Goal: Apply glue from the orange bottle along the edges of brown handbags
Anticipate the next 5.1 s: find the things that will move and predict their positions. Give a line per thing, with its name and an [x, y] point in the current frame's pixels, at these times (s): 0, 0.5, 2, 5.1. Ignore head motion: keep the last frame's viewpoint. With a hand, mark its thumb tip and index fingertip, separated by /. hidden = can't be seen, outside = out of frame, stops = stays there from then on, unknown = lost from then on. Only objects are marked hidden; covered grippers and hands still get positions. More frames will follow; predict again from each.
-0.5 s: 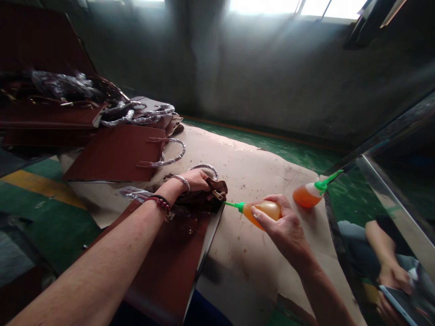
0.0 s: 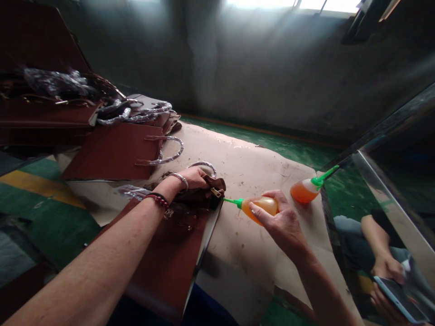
orange glue bottle with green nozzle: [260, 209] [257, 220] [251, 244] [282, 232]
brown handbag with wrapped handles: [170, 244] [170, 247] [170, 248] [155, 205]
left hand: [208, 190]/[209, 193] [207, 190]/[210, 192] [207, 190]/[207, 192] [161, 163]/[172, 169]
right hand: [250, 203]/[260, 199] [248, 213]/[256, 208] [245, 238]/[249, 227] [292, 241]/[284, 234]

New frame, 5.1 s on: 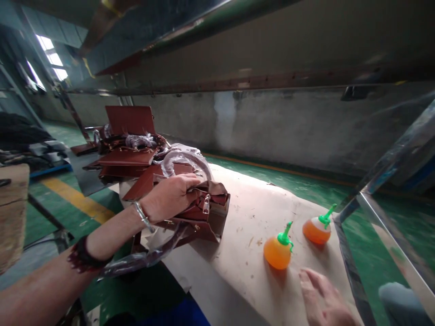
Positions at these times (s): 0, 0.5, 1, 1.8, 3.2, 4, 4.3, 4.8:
orange glue bottle with green nozzle: [277, 253] [277, 253] [277, 253] [277, 253] [269, 258] [259, 241] stops
brown handbag with wrapped handles: [190, 214] [190, 212] [193, 213] [193, 209] [200, 210] [201, 210] [203, 207] [205, 212]
left hand: [197, 189]/[202, 193] [195, 195]/[198, 200] [202, 210]/[202, 198] [200, 197]/[201, 192] [212, 188]/[211, 186] [211, 191]/[211, 189] [211, 192]/[212, 190] [210, 194]/[212, 191]
right hand: [296, 272]/[293, 270] [215, 223]/[221, 221] [227, 216]/[230, 212] [277, 259]/[287, 259] [263, 260]/[273, 246] [259, 247]/[257, 230] [263, 245]/[255, 229] [258, 247]/[254, 230]

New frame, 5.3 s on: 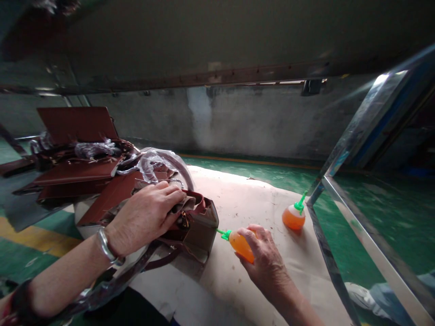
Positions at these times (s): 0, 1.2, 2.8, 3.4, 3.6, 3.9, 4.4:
orange glue bottle with green nozzle: [242, 245] [241, 261] [237, 295] [237, 300] outside outside outside
brown handbag with wrapped handles: [180, 225] [163, 247] hidden [152, 258] [156, 259] [158, 257] [160, 256]
left hand: [180, 207]/[183, 204] [158, 241]/[170, 231] unknown
right hand: [243, 249]/[237, 233] [240, 270]/[235, 250] [234, 302]/[231, 277] [233, 310]/[230, 286] outside/[222, 306] outside/[217, 322] outside/[212, 325]

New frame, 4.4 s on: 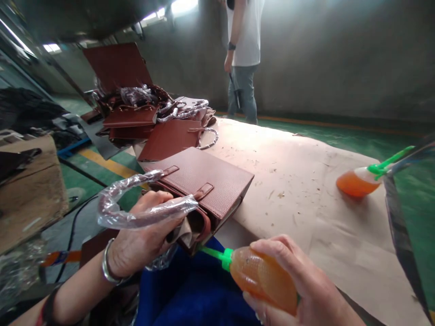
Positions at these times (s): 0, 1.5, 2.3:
orange glue bottle with green nozzle: [263, 278] [272, 230] [258, 270]
right hand: [255, 281]/[251, 249] [267, 233]/[269, 216] [247, 282]/[245, 251]

